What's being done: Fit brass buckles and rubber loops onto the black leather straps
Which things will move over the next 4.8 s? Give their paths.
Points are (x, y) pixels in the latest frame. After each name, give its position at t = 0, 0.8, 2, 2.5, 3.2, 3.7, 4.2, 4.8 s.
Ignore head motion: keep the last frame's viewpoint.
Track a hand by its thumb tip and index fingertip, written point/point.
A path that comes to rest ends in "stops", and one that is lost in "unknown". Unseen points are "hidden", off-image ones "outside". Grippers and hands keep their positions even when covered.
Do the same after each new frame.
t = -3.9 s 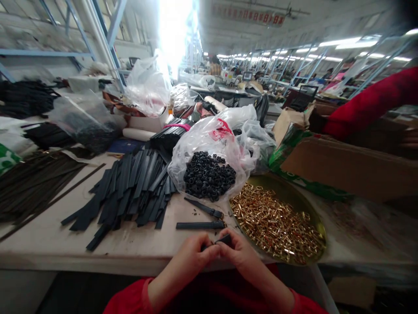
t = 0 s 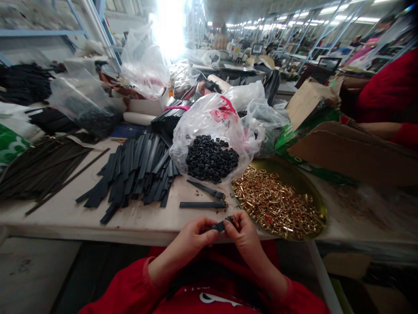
black leather strap with brass buckle: (217, 227) (213, 239) (192, 205) (198, 202) stops
black leather strap: hidden hidden hidden (160, 172) (185, 206) (182, 203) (180, 209) (186, 218)
small black rubber loop: hidden hidden hidden hidden hidden (215, 177) (226, 203) (227, 203)
left hand: (219, 232)/(220, 229) (219, 249)/(226, 232) (180, 190)/(179, 190) (158, 178)/(157, 179) (195, 206)/(195, 203) (189, 202)/(190, 199) (193, 205)/(194, 201) (200, 213)/(201, 207)
right hand: (225, 220)/(232, 222) (222, 232)/(221, 235) (206, 203)/(206, 195) (210, 206)/(209, 194) (211, 200)/(212, 205) (218, 177)/(219, 177) (226, 203)/(226, 202) (230, 202)/(229, 205)

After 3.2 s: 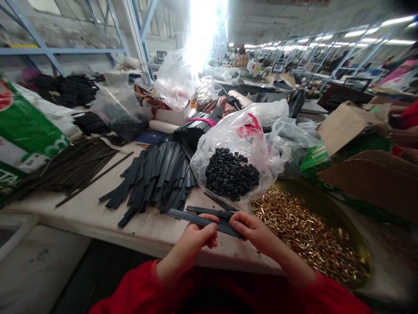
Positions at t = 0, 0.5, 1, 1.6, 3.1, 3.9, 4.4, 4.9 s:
black leather strap: (206, 222) (203, 218) (203, 227) (208, 238) (238, 241) (238, 230) (232, 247) (235, 239)
brass buckle: hidden hidden hidden hidden (263, 216) (251, 234) stops
small black rubber loop: hidden (235, 193) (252, 227) (253, 228) (242, 239) (241, 226) hidden hidden
left hand: (217, 226)/(216, 220) (210, 219)/(211, 215) (220, 226)/(219, 220) (223, 235)/(225, 228) (245, 239)/(246, 234) (253, 234)/(248, 238) (247, 247)/(246, 248) (237, 239)/(237, 251)
right hand: (233, 220)/(233, 226) (238, 194)/(239, 194) (253, 228)/(251, 226) (257, 227)/(253, 230) (260, 216)/(259, 218) (258, 235)/(251, 243) (250, 236)/(245, 227) (256, 231)/(256, 219)

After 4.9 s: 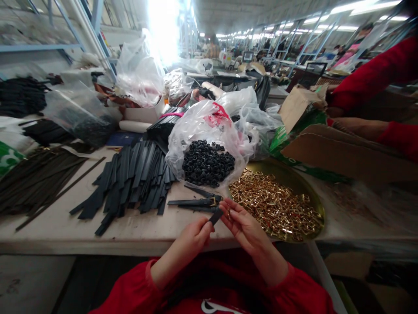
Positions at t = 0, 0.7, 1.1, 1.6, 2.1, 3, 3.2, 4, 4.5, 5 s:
black leather strap: (211, 222) (213, 230) (214, 230) (214, 232) (215, 241) (211, 224) (206, 217) (206, 215) (205, 223) (204, 232)
brass buckle: (227, 213) (217, 226) (218, 229) (217, 233) (216, 239) (209, 221) (209, 221) (210, 219) (211, 219) (218, 233)
small black rubber loop: hidden hidden hidden hidden hidden hidden (219, 187) (217, 207) (217, 220) (214, 232)
left hand: (212, 222)/(215, 232) (221, 232)/(219, 239) (219, 229)/(217, 236) (220, 232)/(216, 238) (221, 242)/(215, 247) (214, 225)/(209, 227) (209, 217)/(211, 213) (212, 217)/(209, 223) (212, 220)/(212, 214) (214, 230)/(209, 229)
right hand: (228, 211)/(228, 201) (219, 225)/(217, 227) (220, 221)/(221, 228) (220, 222)/(223, 225) (220, 238)/(224, 236) (214, 224)/(213, 225) (219, 189)/(217, 194) (216, 212)/(217, 208) (226, 211)/(215, 216) (219, 231)/(215, 235)

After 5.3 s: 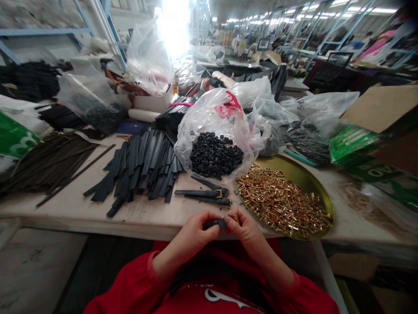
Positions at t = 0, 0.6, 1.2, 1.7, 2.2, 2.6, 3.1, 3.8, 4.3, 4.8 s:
black leather strap: (211, 224) (218, 238) (221, 227) (200, 205) (200, 197) stops
black leather strap: hidden hidden hidden hidden (167, 189) (191, 215) (190, 226) (216, 221) (217, 230) (221, 223)
brass buckle: (228, 219) hidden hidden hidden hidden hidden (225, 204) stops
small black rubber loop: (222, 224) (223, 239) (224, 225) hidden hidden hidden hidden hidden hidden hidden
small black rubber loop: hidden hidden hidden hidden hidden hidden (221, 174) (223, 215) (222, 227) hidden
left hand: (220, 227)/(223, 222) (223, 241)/(228, 237) (223, 228)/(223, 230) (187, 189)/(187, 189) (170, 197)/(168, 201) (203, 213)/(205, 209) (202, 207)/(207, 203) (217, 222)/(216, 234) (218, 229)/(219, 235) (218, 223)/(222, 213)
right hand: (226, 217)/(232, 223) (226, 236)/(224, 237) (226, 223)/(225, 225) (211, 202)/(213, 191) (206, 207)/(204, 193) (209, 211)/(204, 204) (222, 174)/(221, 177) (225, 215)/(221, 211) (225, 225)/(225, 221) (221, 225)/(221, 221)

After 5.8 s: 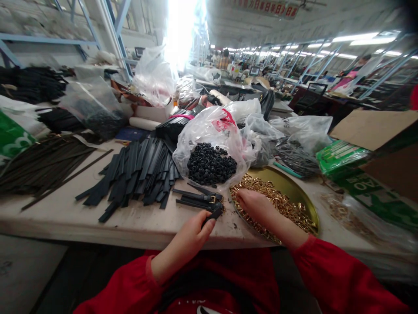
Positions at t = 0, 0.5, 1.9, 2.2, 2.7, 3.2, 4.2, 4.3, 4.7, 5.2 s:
black leather strap: (208, 221) (210, 211) (212, 222) (215, 224) (215, 222) (213, 227) (210, 223) (207, 217) (201, 203) (204, 212)
brass buckle: (235, 195) (223, 210) (227, 211) (221, 216) (221, 216) (218, 228) (214, 221) (210, 215) (211, 195) (210, 207)
small black rubber loop: hidden hidden hidden hidden hidden hidden hidden hidden (214, 183) (216, 207)
left hand: (215, 219)/(217, 222) (220, 212)/(219, 215) (215, 220)/(214, 231) (221, 223)/(223, 229) (221, 224)/(221, 232) (217, 228)/(216, 240) (218, 224)/(213, 234) (215, 220)/(209, 226) (203, 202)/(204, 205) (211, 211)/(210, 218)
right hand: (240, 200)/(236, 200) (223, 214)/(216, 212) (227, 209)/(227, 204) (225, 213)/(221, 210) (225, 212)/(221, 209) (222, 225)/(221, 226) (218, 222)/(220, 225) (217, 219)/(217, 221) (217, 185)/(215, 185) (215, 202)/(209, 209)

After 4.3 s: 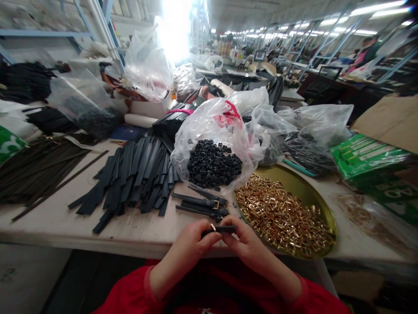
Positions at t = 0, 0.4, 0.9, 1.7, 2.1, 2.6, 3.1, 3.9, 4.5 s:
black leather strap: (210, 231) (203, 213) (207, 224) (212, 240) (210, 243) (213, 255) (219, 253) (219, 254) (221, 263)
brass buckle: (214, 229) (214, 204) (213, 219) (215, 238) (223, 240) (227, 244) (230, 246) hidden hidden
small black rubber loop: hidden (217, 186) (220, 219) (226, 242) (220, 245) (220, 256) (224, 253) (224, 252) (225, 264)
left hand: (220, 236)/(212, 242) (205, 213)/(206, 215) (215, 223)/(213, 231) (219, 241)/(218, 233) (218, 242)/(213, 240) (226, 258)/(226, 251) (219, 254)/(219, 253) (227, 260)/(224, 254) (221, 269)/(224, 265)
right hand: (222, 235)/(221, 236) (220, 188)/(219, 189) (219, 215)/(212, 221) (238, 233)/(222, 242) (223, 248)/(224, 245) (223, 254)/(221, 242) (226, 245)/(227, 241) (227, 247)/(229, 250) (231, 262)/(223, 260)

